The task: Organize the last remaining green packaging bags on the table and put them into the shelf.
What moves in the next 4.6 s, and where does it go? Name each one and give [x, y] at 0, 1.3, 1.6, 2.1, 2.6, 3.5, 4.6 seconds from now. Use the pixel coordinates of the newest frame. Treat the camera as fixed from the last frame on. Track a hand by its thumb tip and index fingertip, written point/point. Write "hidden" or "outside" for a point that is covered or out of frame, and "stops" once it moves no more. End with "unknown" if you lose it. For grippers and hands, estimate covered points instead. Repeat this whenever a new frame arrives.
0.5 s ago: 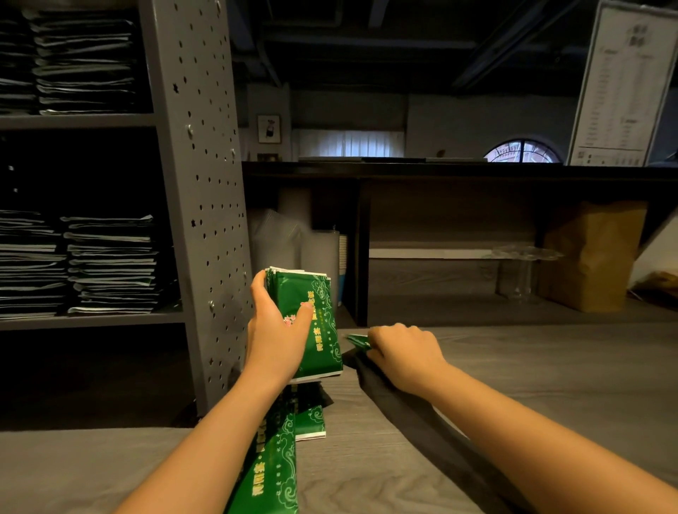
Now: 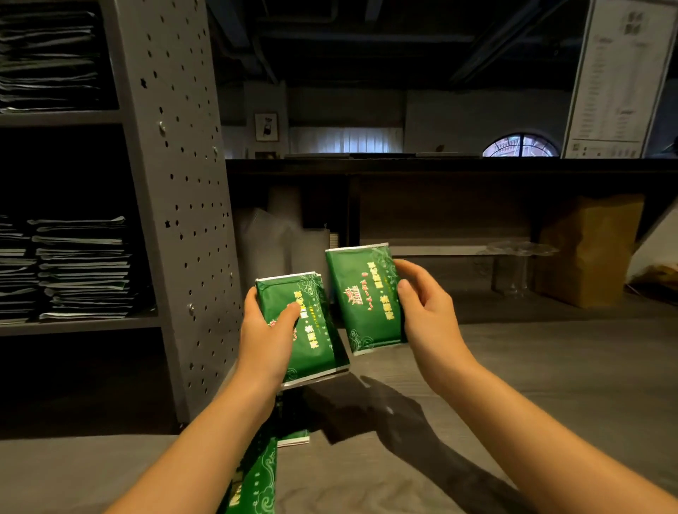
stack of green packaging bags: [300, 329] [268, 305] [274, 310] [283, 319] [298, 327] [313, 328] [278, 322]
green packaging bag: [290, 421] [280, 406] [342, 401] [342, 406] [379, 319] hidden hidden
green packaging bag: [252, 482] [252, 482] [252, 482] [252, 482] [252, 482] [252, 482] [349, 399]
left hand: [296, 302]/[284, 283] [283, 297]/[236, 237] [289, 300]/[241, 244] [294, 308]/[257, 254] [302, 309]/[268, 267] [318, 307]/[263, 258] [291, 306]/[239, 255]
right hand: [398, 279]/[383, 264] [288, 403]/[275, 384] [342, 401]/[346, 389] [341, 393]/[332, 352] [383, 303]/[389, 271] [340, 330]/[339, 300] [347, 356]/[340, 317]

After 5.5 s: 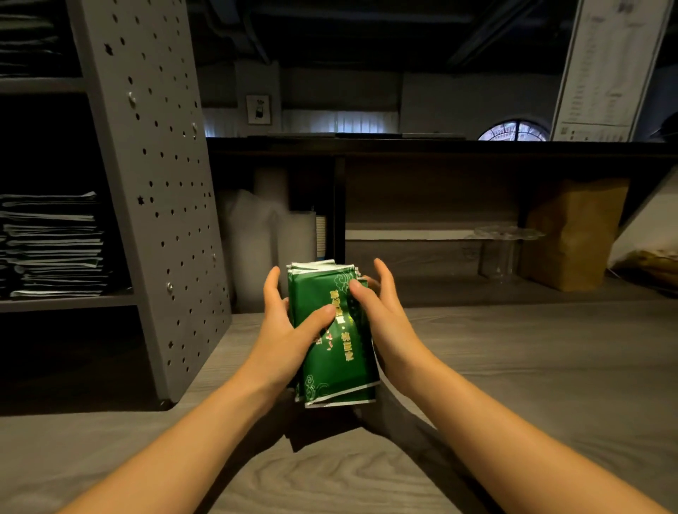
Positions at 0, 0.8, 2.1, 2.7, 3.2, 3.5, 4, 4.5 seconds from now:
stack of green packaging bags: [332, 334] [330, 336] [350, 318] [320, 237] [100, 29] outside outside outside
left hand: [333, 305]/[283, 256] [343, 323]/[298, 265] [353, 306]/[328, 258] [312, 225]/[278, 157] outside outside outside outside
right hand: [343, 284]/[358, 258] [333, 307]/[356, 261] [360, 290]/[351, 272] [328, 192]/[316, 194] outside unknown

